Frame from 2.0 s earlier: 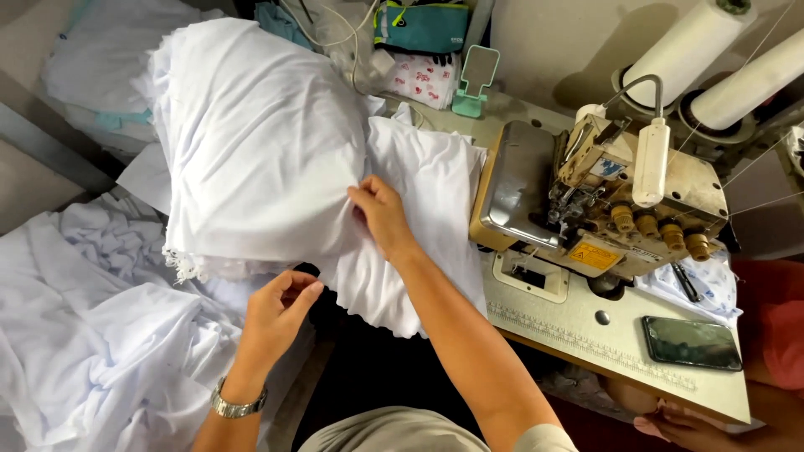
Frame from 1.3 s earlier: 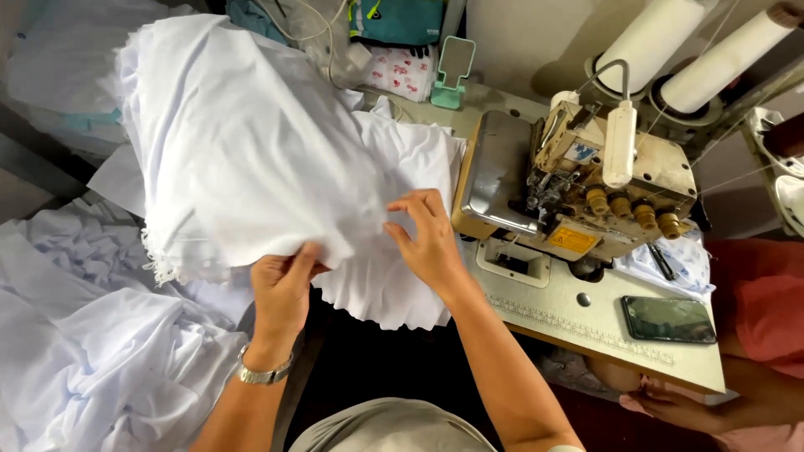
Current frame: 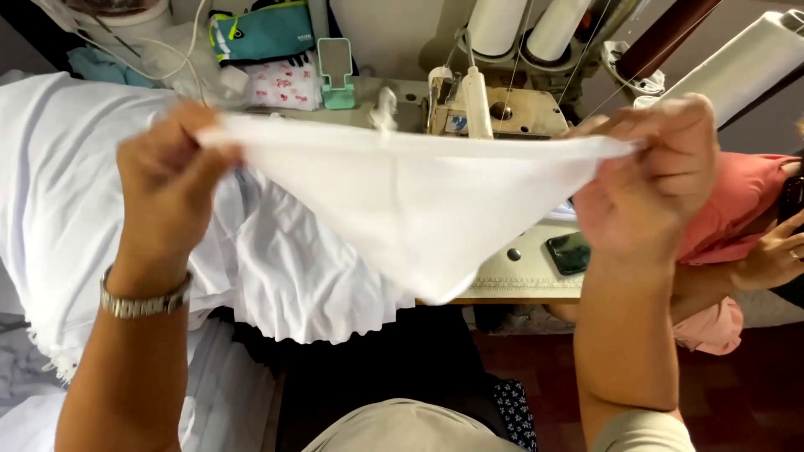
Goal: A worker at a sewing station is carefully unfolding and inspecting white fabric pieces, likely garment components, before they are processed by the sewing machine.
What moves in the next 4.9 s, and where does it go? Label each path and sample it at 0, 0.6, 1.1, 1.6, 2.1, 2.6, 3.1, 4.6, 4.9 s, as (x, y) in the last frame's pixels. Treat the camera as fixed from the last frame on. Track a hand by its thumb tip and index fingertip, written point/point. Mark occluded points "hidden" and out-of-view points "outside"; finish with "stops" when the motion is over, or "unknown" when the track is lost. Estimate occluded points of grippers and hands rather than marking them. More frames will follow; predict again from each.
white fabric piece: (408, 201) (336, 230) (348, 224) (371, 222) (343, 232) (377, 237) (369, 218) (330, 205) (306, 210)
left hand: (236, 150)/(239, 149) (371, 136)/(366, 152) (376, 123)/(377, 136) (397, 139)/(396, 138) (426, 210)/(425, 185) (436, 199)/(425, 164) (384, 160)/(385, 153) (179, 198)/(181, 193) (208, 168)/(216, 130)
right hand: (611, 156)/(626, 136) (373, 241)/(369, 232) (382, 231)/(378, 219) (417, 227)/(426, 202) (445, 220)/(467, 187) (443, 213)/(471, 182) (433, 226)/(462, 196) (430, 236)/(434, 243) (418, 245)/(423, 250)

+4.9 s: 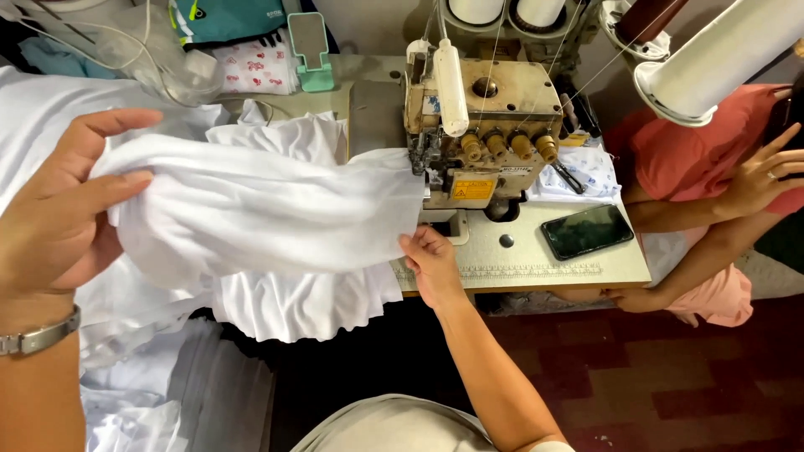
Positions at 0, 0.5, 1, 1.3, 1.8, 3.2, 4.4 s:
white fabric piece: (270, 211) (302, 212) (304, 209) (317, 219) (347, 213) (355, 203) (358, 206)
left hand: (144, 173)/(153, 129) (197, 215)/(211, 165) (197, 201)/(207, 180) (218, 208)/(231, 198) (286, 198)/(313, 168) (395, 129)/(389, 119) (379, 133)/(379, 130)
right hand: (401, 239)/(406, 244) (401, 245)/(408, 254) (408, 233)/(414, 242) (410, 224)/(416, 231) stops

